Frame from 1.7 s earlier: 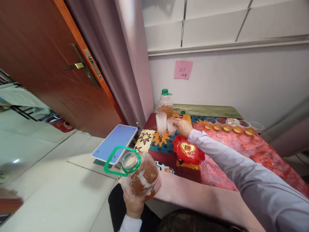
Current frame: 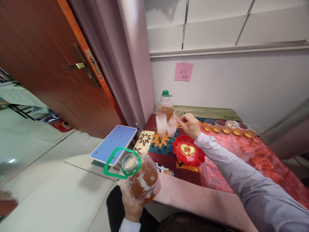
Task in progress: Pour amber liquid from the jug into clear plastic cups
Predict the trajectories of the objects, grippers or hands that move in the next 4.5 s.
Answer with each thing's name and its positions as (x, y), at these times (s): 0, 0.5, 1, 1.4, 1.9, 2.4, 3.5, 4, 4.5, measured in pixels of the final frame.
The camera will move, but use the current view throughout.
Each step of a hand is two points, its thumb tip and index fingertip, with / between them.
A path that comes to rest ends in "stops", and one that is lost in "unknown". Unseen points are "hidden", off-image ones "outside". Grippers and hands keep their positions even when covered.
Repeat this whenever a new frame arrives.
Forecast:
open plastic jug with green handle: (140, 178) (139, 178) (139, 177) (138, 176) (143, 171) (159, 158) (164, 156) (163, 155) (166, 157)
clear plastic cup: (176, 118) (190, 146) stops
right hand: (178, 120)/(180, 122) (193, 148)/(193, 149) (193, 151)/(194, 142) (165, 183)/(163, 166) (160, 195)/(156, 161) (167, 181)/(162, 156) (173, 169)/(163, 153) (173, 168)/(163, 153) (172, 177)/(163, 154)

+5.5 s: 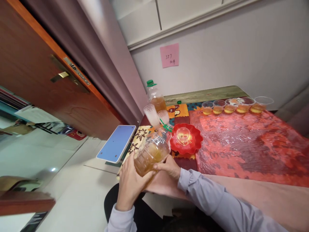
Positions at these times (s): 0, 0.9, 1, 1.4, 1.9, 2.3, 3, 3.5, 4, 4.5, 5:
left hand: (153, 168)/(136, 151) (150, 167)/(137, 150) (149, 167)/(136, 150) (149, 166)/(136, 149) (150, 165)/(136, 148) (149, 164)/(137, 147) (149, 163)/(138, 145) (148, 162)/(138, 145) (149, 162)/(138, 144) stops
right hand: (152, 168)/(149, 153) (154, 166)/(150, 151) (154, 166)/(151, 151) (154, 165)/(150, 153) (154, 164)/(151, 152) (154, 163)/(152, 152) (155, 162)/(152, 151) (155, 161)/(153, 151) (156, 160)/(153, 151) stops

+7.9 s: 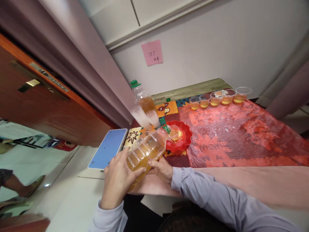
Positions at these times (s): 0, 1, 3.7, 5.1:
open plastic jug with green handle: (146, 151) (138, 158) hidden (133, 161)
clear plastic cup: (174, 133) (174, 133) (183, 104) (184, 107)
left hand: (142, 165)/(129, 148) (143, 174)/(120, 152) unknown
right hand: (146, 163)/(144, 153) (140, 181)/(141, 154) (181, 107)/(185, 101) (153, 116)/(154, 117)

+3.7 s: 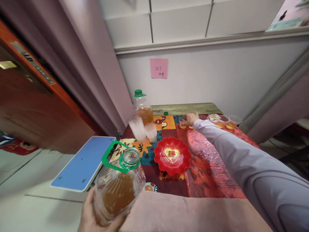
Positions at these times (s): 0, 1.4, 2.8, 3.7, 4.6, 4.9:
open plastic jug with green handle: hidden (125, 185) (123, 184) (128, 178) (129, 179) (134, 180)
clear plastic cup: hidden (151, 128) (169, 128) (173, 154) (173, 151) (173, 151)
right hand: (180, 124)/(184, 119) (153, 130)/(154, 131) (171, 129)/(169, 129) (172, 153)/(172, 141) (152, 184)/(150, 167) (141, 212)/(136, 181)

